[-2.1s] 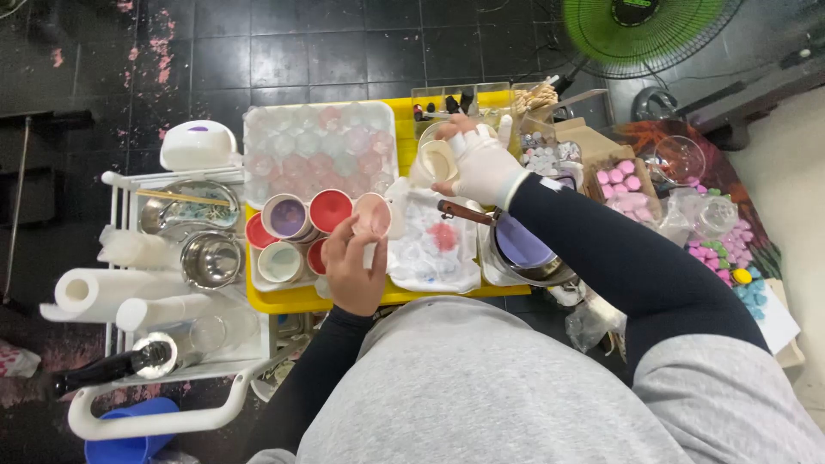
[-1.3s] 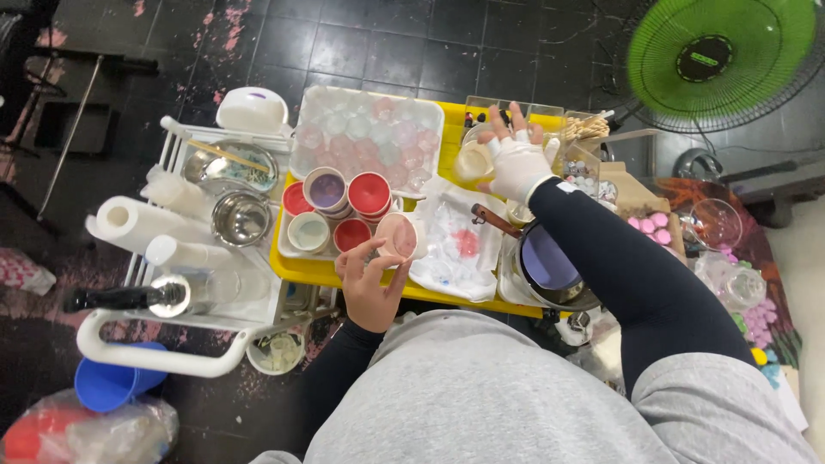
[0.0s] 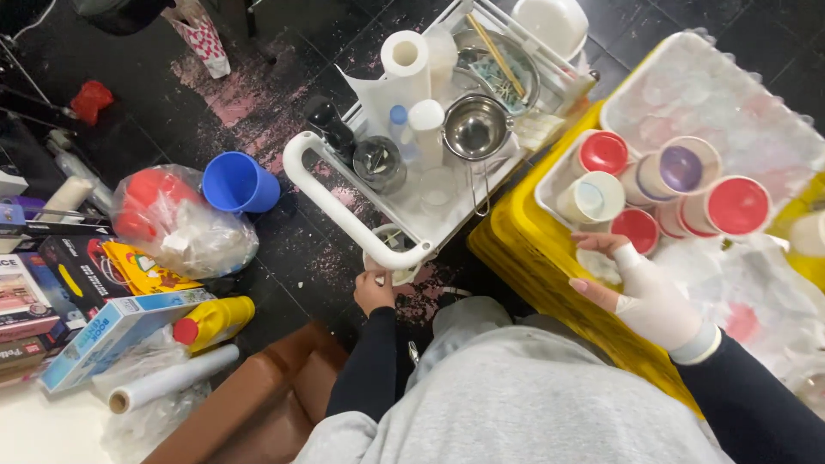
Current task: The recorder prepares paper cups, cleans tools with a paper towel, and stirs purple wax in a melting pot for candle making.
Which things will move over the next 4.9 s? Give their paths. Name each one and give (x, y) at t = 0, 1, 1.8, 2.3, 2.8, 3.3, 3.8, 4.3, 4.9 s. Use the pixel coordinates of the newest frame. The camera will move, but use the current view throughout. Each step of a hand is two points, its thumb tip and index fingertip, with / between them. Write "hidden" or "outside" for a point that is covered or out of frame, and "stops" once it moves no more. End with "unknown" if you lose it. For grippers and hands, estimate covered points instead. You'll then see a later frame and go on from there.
white paper towel: (683, 262) (683, 262) (501, 275) (535, 300) (769, 384) (759, 413) (752, 409) (716, 385) (668, 356)
left hand: (389, 272)/(383, 276) (436, 302)/(434, 298) (445, 292)/(445, 268) (424, 290)/(427, 278) (552, 346)/(581, 340) (507, 314)/(515, 289) (512, 316)/(510, 299) (509, 317)/(508, 311) (548, 334)/(549, 327)
right hand: (577, 286)/(582, 247) (622, 310)/(627, 303) (601, 321)/(595, 320) (604, 333)/(597, 328) (585, 321)/(566, 281) (658, 368)/(644, 350) (648, 360)/(641, 350) (613, 328)/(602, 315) (578, 313)/(577, 304)

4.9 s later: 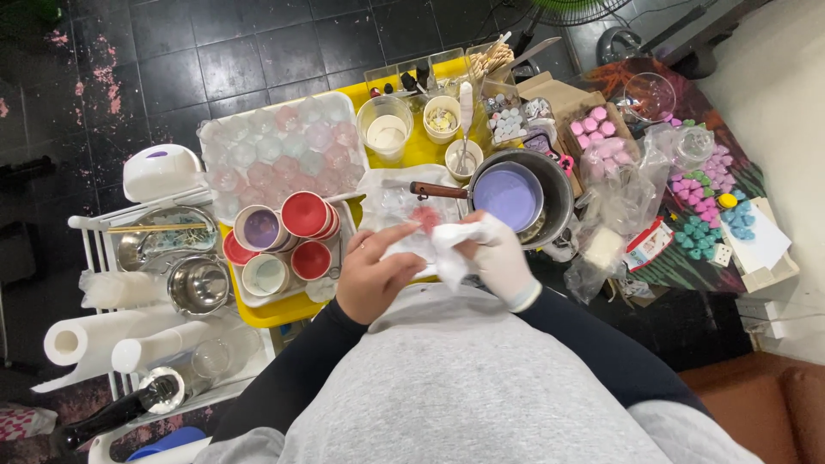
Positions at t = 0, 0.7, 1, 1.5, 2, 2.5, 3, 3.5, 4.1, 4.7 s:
white paper towel: (452, 247) (412, 236) (420, 246) (433, 244) (429, 259) (426, 256) (420, 268) (431, 261) (426, 274) (428, 269)
left hand: (420, 270)/(417, 264) (404, 278)/(410, 270) (403, 280)/(413, 274) (423, 280)/(421, 268) (403, 273)/(399, 248) (405, 278)/(398, 255) (397, 272)/(398, 259) (408, 278)/(402, 260) (404, 274)/(405, 259) (412, 287)/(405, 268)
right hand: (457, 240)/(455, 232) (412, 239)/(383, 231) (410, 249)/(398, 244) (425, 252)/(417, 236) (427, 271)/(420, 247) (417, 285)/(405, 275) (431, 277)/(419, 266) (431, 273)/(423, 275) (430, 279)/(415, 266) (427, 286)/(418, 278)

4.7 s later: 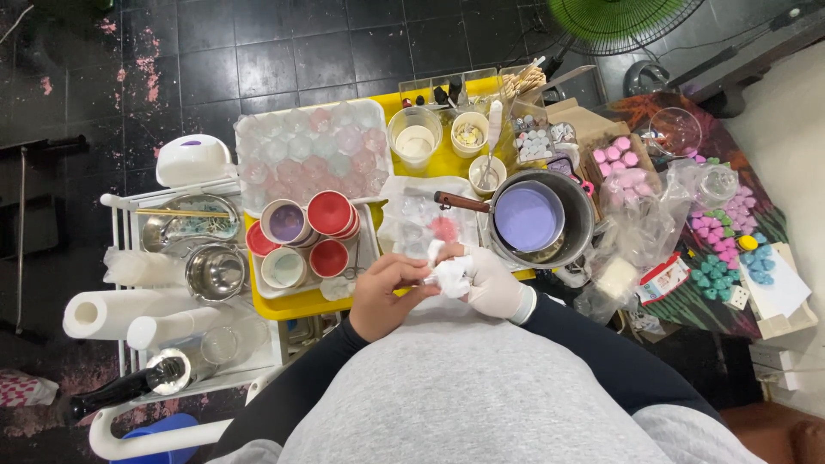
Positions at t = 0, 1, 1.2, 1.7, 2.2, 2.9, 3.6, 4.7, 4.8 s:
white paper towel: (450, 275) (460, 250) (444, 231) (456, 269) (558, 255) (561, 259) (474, 242) (460, 255) (466, 261)
left hand: (431, 291)/(426, 272) (434, 281)/(437, 263) (443, 277)/(442, 266) (445, 287)/(439, 283) (432, 274)/(427, 271) (450, 272)/(450, 268) (457, 282)/(450, 277) (441, 265)/(430, 216) (441, 269)/(433, 222)
right hand: (446, 291)/(438, 282) (477, 251)/(455, 235) (452, 267)/(428, 247) (455, 290)/(443, 260) (551, 258)/(548, 237) (554, 262)/(554, 235) (472, 261)/(454, 252) (444, 270)/(439, 239) (445, 271)/(451, 236)

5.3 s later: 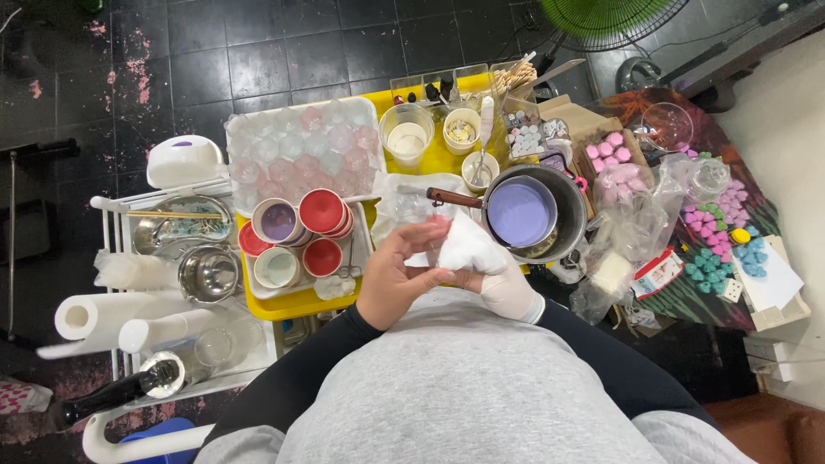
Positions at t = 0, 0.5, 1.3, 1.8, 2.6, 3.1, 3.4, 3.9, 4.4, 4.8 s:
white paper towel: (468, 247) (458, 249) (455, 273) (456, 253) (466, 274) (557, 259) (562, 265) (550, 265) (541, 266) (539, 267)
left hand: (445, 272)/(438, 234) (434, 272)/(429, 236) (436, 284)/(434, 244) (435, 279)/(432, 239) (442, 287)/(445, 246) (445, 269)/(446, 254) (451, 262)/(450, 252) (430, 243)/(427, 238) (426, 241)/(423, 241) (420, 241)/(421, 241)
right hand: (446, 275)/(441, 218) (442, 266)/(443, 221) (447, 290)/(444, 273) (446, 271)/(438, 260) (461, 290)/(449, 277) (556, 258)/(547, 247) (562, 265)/(550, 253) (551, 267)/(543, 254) (544, 268)/(533, 255) (542, 269)/(533, 257)

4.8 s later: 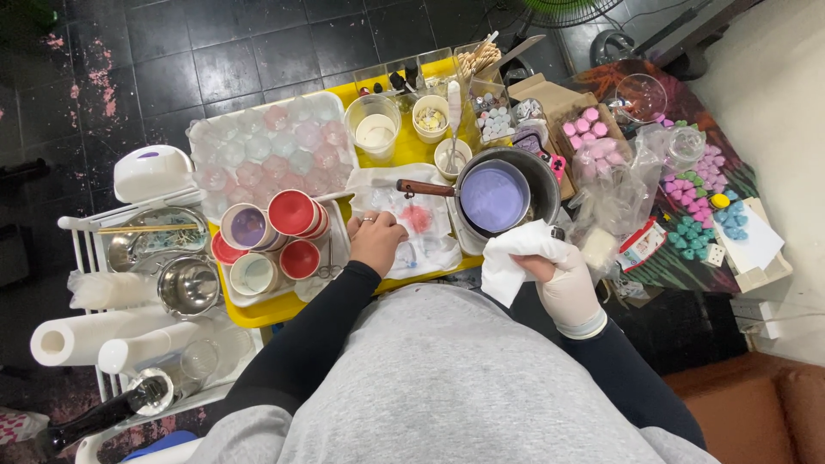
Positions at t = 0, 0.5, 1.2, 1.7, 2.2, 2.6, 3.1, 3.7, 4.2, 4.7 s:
white paper towel: (516, 256) (443, 250) (450, 247) (431, 275) (435, 261) (435, 269) (439, 269) (432, 271) (498, 235) (529, 245)
left hand: (401, 240)/(402, 240) (399, 263)/(392, 260) (415, 279)/(390, 246) (417, 281)/(393, 236) (428, 290)/(386, 247) (425, 290)/(384, 250) (425, 294)/(385, 254) (425, 296)/(389, 260) (408, 264)/(403, 250) (415, 244)/(407, 239)
right hand: (519, 258)/(509, 247) (449, 258)/(434, 247) (434, 264)/(431, 267) (432, 284)/(417, 262) (426, 286)/(418, 273) (438, 280)/(434, 268) (430, 281)/(430, 258) (439, 281)/(427, 269) (470, 257)/(471, 246) (496, 263)/(498, 254)

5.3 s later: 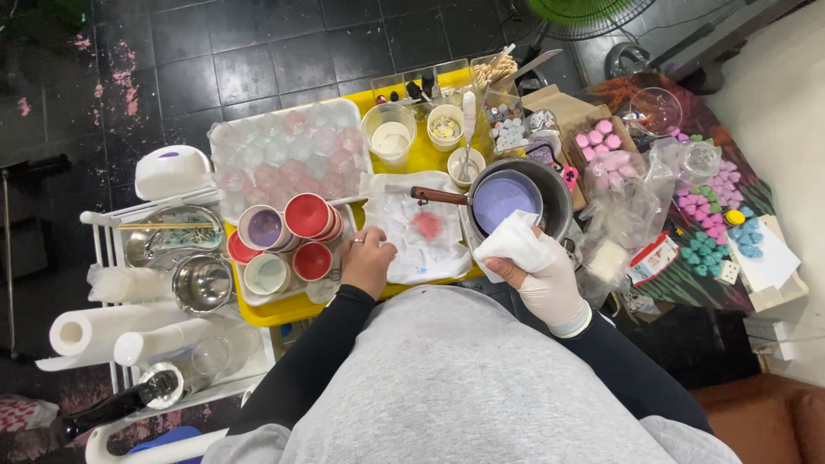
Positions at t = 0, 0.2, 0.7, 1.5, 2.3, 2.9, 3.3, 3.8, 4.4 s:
white paper towel: (509, 245) (492, 247) (442, 252) (458, 245) (438, 256) (447, 272) (435, 277) (436, 266) (435, 268)
left hand: (390, 256)/(393, 255) (392, 260)/(390, 258) (417, 273)/(415, 270) (422, 285)/(400, 241) (421, 283)/(393, 251) (420, 284)/(392, 242) (420, 289)/(398, 242) (422, 292)/(399, 261) (414, 284)/(408, 254)
right hand: (486, 264)/(488, 253) (472, 265)/(471, 252) (433, 271)/(421, 243) (438, 258)/(436, 244) (422, 288)/(412, 274) (445, 288)/(427, 276) (442, 286)/(431, 275) (431, 289)/(428, 287) (448, 284)/(444, 277)

